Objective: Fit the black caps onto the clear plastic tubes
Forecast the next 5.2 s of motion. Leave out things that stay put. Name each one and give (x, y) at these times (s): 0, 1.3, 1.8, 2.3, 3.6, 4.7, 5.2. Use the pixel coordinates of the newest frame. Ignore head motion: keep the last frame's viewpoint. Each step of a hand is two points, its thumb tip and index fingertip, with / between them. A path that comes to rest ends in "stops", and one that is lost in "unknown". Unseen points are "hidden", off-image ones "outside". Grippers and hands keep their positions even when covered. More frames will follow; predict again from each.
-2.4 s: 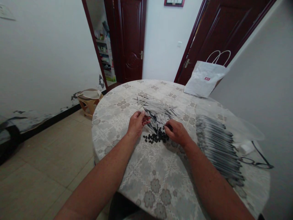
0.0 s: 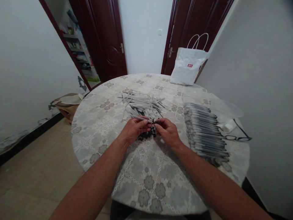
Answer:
clear plastic pen tube: (142, 119) (142, 120) (143, 121) (142, 120) (142, 120) (159, 112) (160, 113)
left hand: (148, 121)/(148, 119) (151, 124)/(151, 122) (151, 124)/(151, 122) (150, 123)/(150, 121) (152, 125)/(152, 123) (150, 121)/(150, 118) (149, 125)/(148, 123)
right hand: (155, 125)/(155, 123) (157, 124)/(155, 131) (157, 125)/(155, 131) (155, 126)/(155, 125) (155, 126)/(155, 132) (166, 118)/(164, 119) (166, 118)/(163, 119)

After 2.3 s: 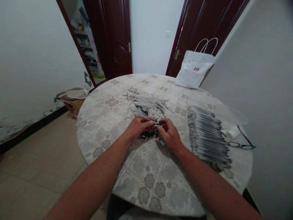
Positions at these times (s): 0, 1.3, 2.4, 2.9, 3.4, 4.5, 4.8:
clear plastic pen tube: (146, 119) (146, 119) (163, 113) (164, 113) (158, 115) (151, 117) (151, 117)
left hand: (155, 123)/(154, 121) (156, 124)/(156, 123) (154, 121)/(154, 117) (152, 124)/(151, 122) (146, 111)/(146, 111) (139, 111)/(136, 110) (137, 108)/(137, 107)
right hand: (159, 126)/(159, 125) (159, 126)/(159, 132) (170, 118)/(168, 119) (170, 119)/(167, 120) (170, 120)/(166, 122) (164, 124)/(162, 127) (164, 124)/(163, 125)

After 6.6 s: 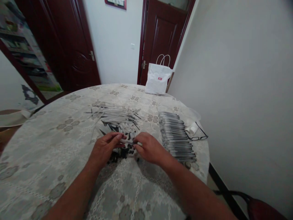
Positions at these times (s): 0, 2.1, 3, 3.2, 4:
clear plastic pen tube: hidden (103, 144) (110, 147) (110, 135) (103, 134)
right hand: (135, 146)/(133, 145) (137, 132)/(137, 133) (136, 133)/(135, 134) (135, 134)/(135, 134) (130, 140)/(129, 141)

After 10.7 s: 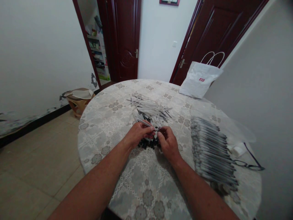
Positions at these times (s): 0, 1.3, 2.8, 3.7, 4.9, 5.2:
clear plastic pen tube: (146, 123) (148, 125) (164, 126) (158, 128) (158, 131) (157, 131)
left hand: (156, 128)/(152, 129) (154, 128)/(153, 131) (158, 133)/(158, 132) (146, 120)/(144, 121) (148, 122)/(146, 122) (148, 122)/(146, 123)
right hand: (160, 132)/(159, 133) (159, 134)/(157, 131) (173, 136)/(170, 133) (168, 139)/(166, 136) stops

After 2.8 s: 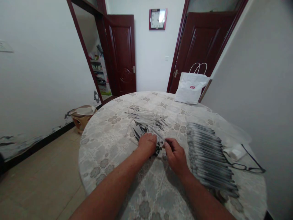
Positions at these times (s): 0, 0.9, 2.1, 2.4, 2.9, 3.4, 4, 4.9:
clear plastic pen tube: (157, 134) (151, 137) (153, 140) (152, 140) (152, 139) (154, 145) (207, 142) hidden
left hand: (155, 143)/(155, 141) (140, 131)/(139, 132) (142, 132)/(142, 133) (142, 132)/(142, 133) (144, 132)/(144, 132) (153, 141)/(152, 139) (146, 134)/(145, 134) (142, 133)/(142, 134)
right hand: (166, 144)/(164, 141) (162, 147)/(161, 145) (162, 147)/(160, 144) (161, 148)/(159, 145) (160, 144)/(160, 148) (157, 150)/(156, 149) (209, 146)/(207, 143) (161, 142)/(157, 138)

